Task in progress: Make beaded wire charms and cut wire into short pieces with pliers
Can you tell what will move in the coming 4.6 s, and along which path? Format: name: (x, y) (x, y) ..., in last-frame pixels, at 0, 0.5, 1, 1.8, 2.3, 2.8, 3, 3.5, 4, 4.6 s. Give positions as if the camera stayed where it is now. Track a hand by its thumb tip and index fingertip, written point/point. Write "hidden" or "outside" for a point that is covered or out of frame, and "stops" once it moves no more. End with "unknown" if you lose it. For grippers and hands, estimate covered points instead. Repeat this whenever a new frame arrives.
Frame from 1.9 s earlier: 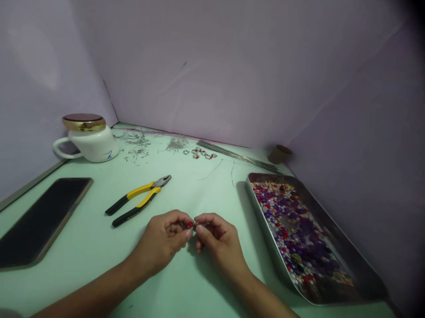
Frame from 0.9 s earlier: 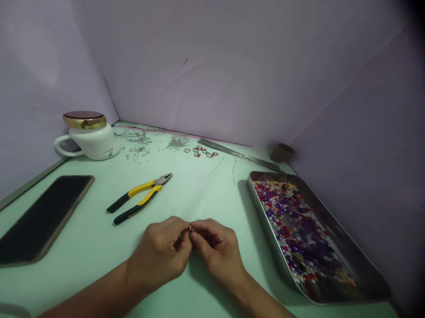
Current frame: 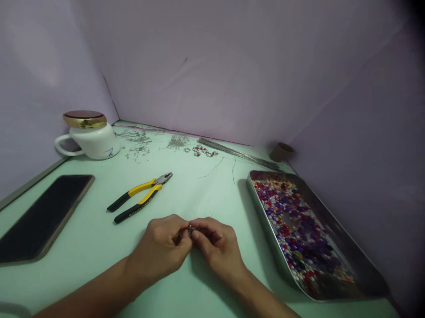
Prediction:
left hand: (186, 231)/(189, 239) (186, 228)/(191, 230) (190, 232)/(195, 231) (192, 227)/(195, 236) (194, 225)/(193, 229) (193, 228)/(192, 233) (192, 228)/(191, 232) (193, 230)/(193, 232) (195, 228)/(194, 229) (193, 231)/(190, 235)
right hand: (194, 233)/(186, 226) (194, 232)/(193, 216) (201, 227)/(199, 213) (198, 225)/(195, 229) (197, 227)/(193, 230) (196, 227)/(194, 229) (195, 228)/(193, 230) (195, 229)/(195, 232) (196, 227)/(195, 230) (194, 229)/(195, 235)

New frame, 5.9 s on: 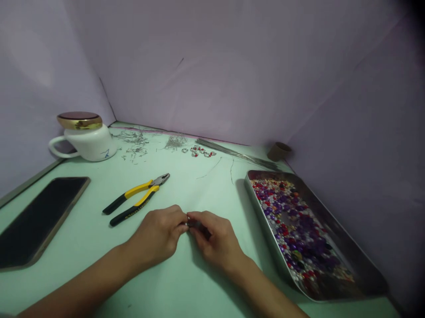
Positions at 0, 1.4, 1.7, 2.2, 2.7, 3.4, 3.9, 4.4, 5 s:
red and silver beaded wire charm: (187, 221) (191, 215) (194, 221) (193, 219) (196, 219) (193, 224) (193, 220) (192, 218) (191, 226)
left hand: (184, 224)/(186, 231) (187, 215)/(191, 222) (192, 218)/(193, 229) (193, 221)/(193, 219) (196, 221)/(194, 222) (198, 227)/(190, 231) (194, 225)/(190, 225) (192, 223)/(191, 224) (188, 227)/(191, 234)
right hand: (195, 230)/(185, 218) (199, 223)/(198, 207) (195, 228)/(193, 217) (197, 221)/(195, 215) (197, 222)/(196, 217) (187, 226)/(191, 223) (190, 224)/(192, 218) (192, 223)/(194, 218) (196, 230)/(190, 224)

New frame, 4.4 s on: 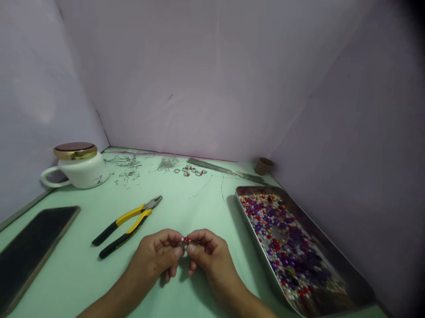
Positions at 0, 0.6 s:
left hand: (185, 247)/(184, 248) (181, 252)/(185, 259)
right hand: (184, 247)/(187, 241) (190, 254)/(183, 248)

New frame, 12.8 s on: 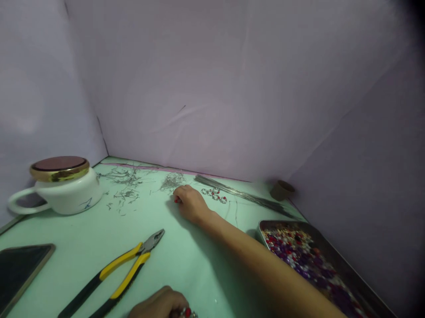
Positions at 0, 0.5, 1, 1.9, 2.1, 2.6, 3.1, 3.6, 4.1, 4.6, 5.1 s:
red and silver beaded wire charm: hidden hidden (188, 305) outside (196, 314) (197, 315) outside outside outside stops
right hand: (185, 205)/(175, 205) (191, 198)/(186, 198) (204, 226)/(197, 220) outside/(196, 314) outside/(196, 317) outside outside/(207, 310) outside outside outside outside

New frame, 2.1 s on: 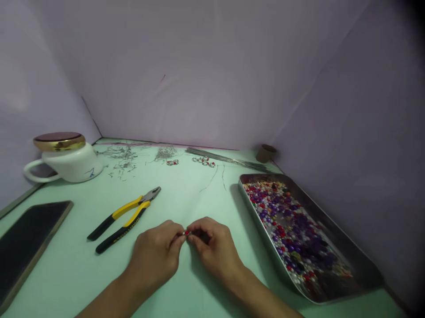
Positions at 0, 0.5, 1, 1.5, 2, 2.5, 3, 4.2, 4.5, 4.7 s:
left hand: (180, 235)/(183, 241) (182, 235)/(182, 240) (185, 232)/(185, 230) (184, 242)/(182, 245) (184, 241)/(186, 247) (185, 246)/(184, 254) (185, 244)/(183, 251) (186, 242)/(186, 250) stops
right hand: (192, 238)/(185, 233) (193, 238)/(185, 235) (189, 232)/(192, 226) (187, 236)/(187, 237) (186, 241)/(184, 239) (185, 245)/(185, 243) stops

